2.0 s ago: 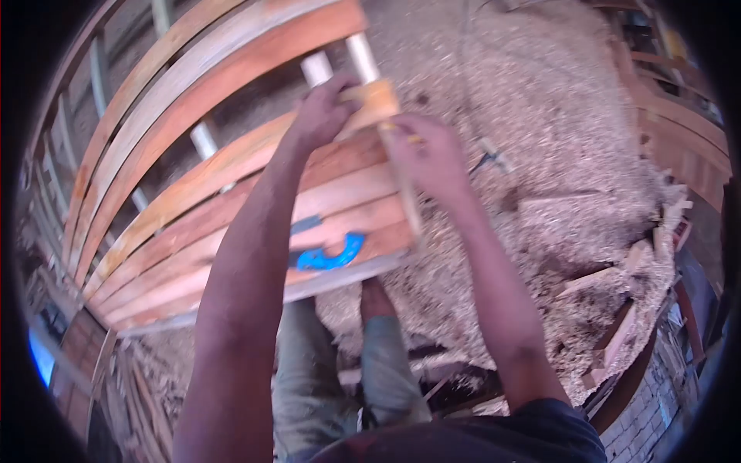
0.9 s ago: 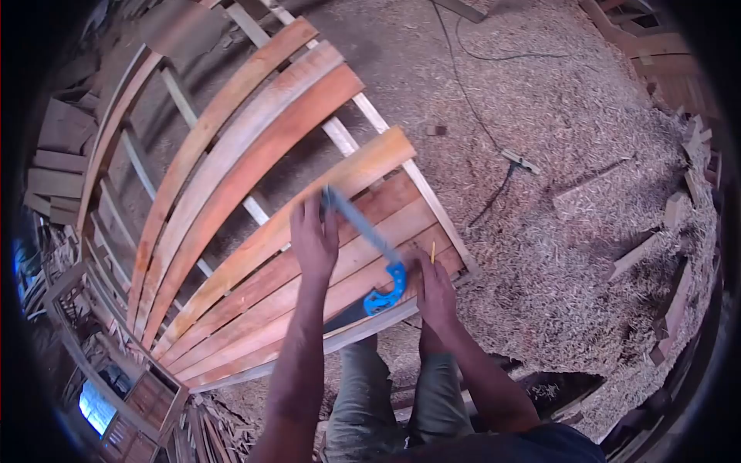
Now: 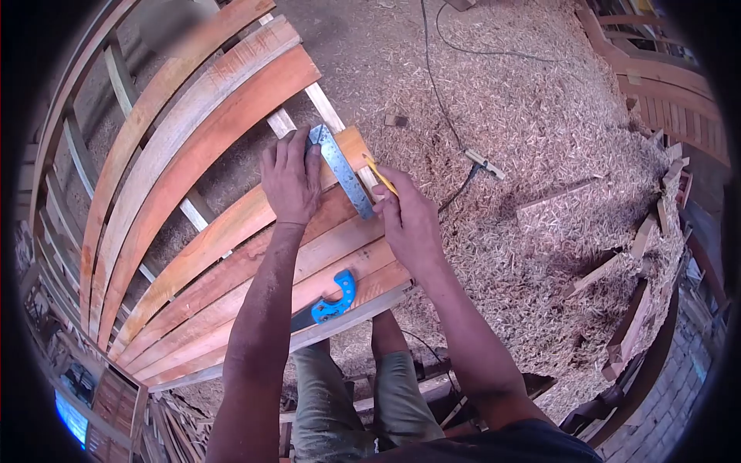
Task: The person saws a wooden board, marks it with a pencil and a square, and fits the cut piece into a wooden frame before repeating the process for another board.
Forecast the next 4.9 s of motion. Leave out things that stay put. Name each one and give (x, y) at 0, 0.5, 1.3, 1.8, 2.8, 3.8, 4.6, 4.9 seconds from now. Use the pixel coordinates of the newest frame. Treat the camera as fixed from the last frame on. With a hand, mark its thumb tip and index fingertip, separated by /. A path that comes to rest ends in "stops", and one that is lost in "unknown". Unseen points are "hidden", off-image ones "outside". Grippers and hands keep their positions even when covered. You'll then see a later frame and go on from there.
long yellow-orange wooden board: (234, 227) (234, 227) (234, 227) (234, 227) (217, 244) (232, 222) (217, 230) (218, 231)
handsaw with blue handle: (308, 316) (308, 316) (308, 316) (308, 316) (346, 358) (389, 168) (374, 149) (392, 175)
metal try square: (338, 163) (337, 162) (341, 165) (341, 161) (250, 283) stops
yellow pencil: (382, 178) (348, 150) (628, 450) hidden hidden hidden hidden hidden
left hand: (316, 147)/(306, 127) (315, 147)/(306, 126) (318, 150)/(309, 128) (318, 149)/(310, 128) (290, 181)/(268, 167) (343, 127)/(325, 138) (342, 143)/(326, 139) (343, 146)/(327, 138)
right hand: (387, 198)/(382, 172) (365, 173)/(355, 143) (622, 384)/(632, 355) (638, 454)/(649, 448) (387, 370)/(385, 356) (448, 249)/(444, 219) (427, 201)/(425, 199) (460, 249)/(453, 248)

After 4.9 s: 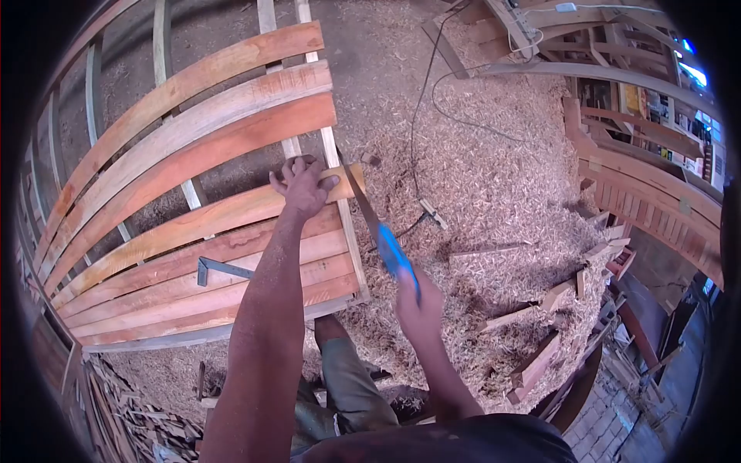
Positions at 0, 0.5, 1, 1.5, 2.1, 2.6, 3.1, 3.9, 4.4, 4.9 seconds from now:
handsaw with blue handle: (372, 220) (364, 206) (358, 191) (355, 184) (374, 234) (370, 227) (364, 216) (354, 189) (356, 200) (358, 208)
right hand: (404, 276)/(399, 274) (396, 254)/(396, 248) (384, 233)/(382, 233) (376, 218)/(375, 221) (404, 289)/(400, 287) (397, 279)/(395, 275) (388, 266)/(387, 269) (370, 227)/(370, 230) (375, 241)/(376, 237) (375, 247)/(376, 243)

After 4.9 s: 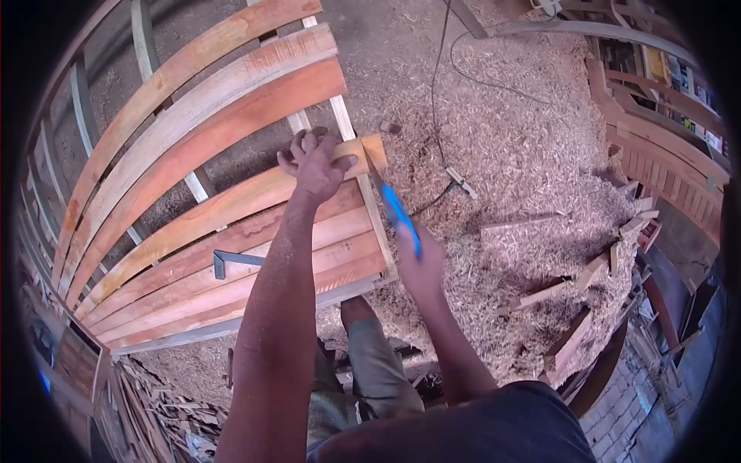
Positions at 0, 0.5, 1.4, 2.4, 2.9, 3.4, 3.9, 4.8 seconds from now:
long yellow-orange wooden board: (222, 207) (223, 208) (179, 247) (170, 251) (213, 228) (232, 211) (213, 220) (201, 226)
handsaw with blue handle: (380, 183) (408, 243) (284, 292) stops
left hand: (352, 164)/(337, 140) (353, 162)/(338, 142) (283, 215)/(244, 173) (179, 265)/(159, 239) (178, 260)/(156, 236) (177, 250)/(157, 223) (286, 191)/(263, 180) (286, 190)/(264, 175)
right hand: (402, 228)/(403, 222) (421, 290)/(424, 272) (329, 320)/(312, 313) (335, 184)/(369, 161) (338, 189)/(371, 172) (330, 185)/(372, 174) (334, 180)/(369, 177) (319, 272)/(329, 250)

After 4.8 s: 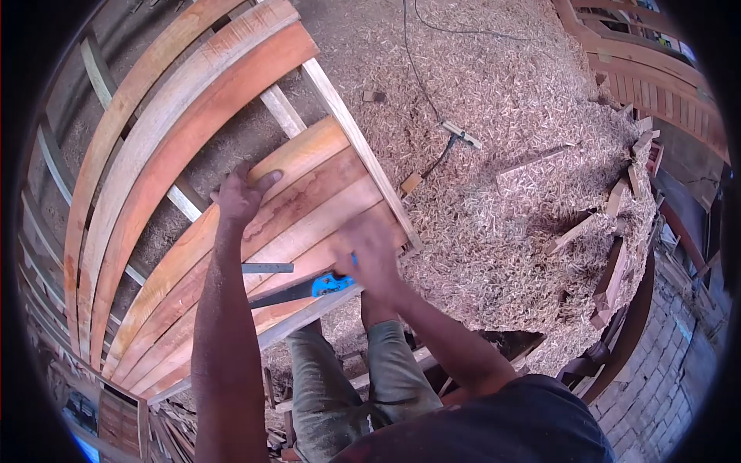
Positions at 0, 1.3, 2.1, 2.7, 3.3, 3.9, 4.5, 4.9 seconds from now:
handsaw with blue handle: (301, 291) (388, 190) (390, 179) (356, 142) (339, 128) (364, 156) (425, 235) (358, 346)
left hand: (280, 177)/(253, 170) (305, 164)/(269, 147) (304, 163)/(270, 155) (303, 167)/(270, 158) (303, 169)/(269, 157) (302, 163)/(268, 152) (311, 185)/(272, 153) (310, 184)/(269, 155)
right hand: (336, 258)/(342, 230) (438, 272)/(441, 229) (441, 234)/(433, 192) (402, 192)/(394, 153) (366, 153)/(358, 123) (400, 199)/(391, 162) (472, 321)/(482, 274) (429, 373)/(405, 368)

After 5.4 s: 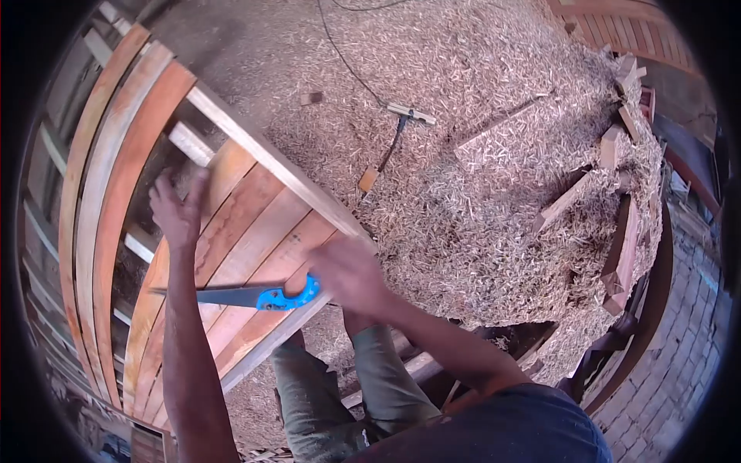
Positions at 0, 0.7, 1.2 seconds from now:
small orange wood offcut: (367, 181) (344, 153) hidden
left hand: (209, 175)/(173, 172) (224, 82)/(184, 119) (221, 81)/(180, 112)
right hand: (318, 272)/(311, 256) (335, 165)/(332, 144) (302, 120)/(305, 109)

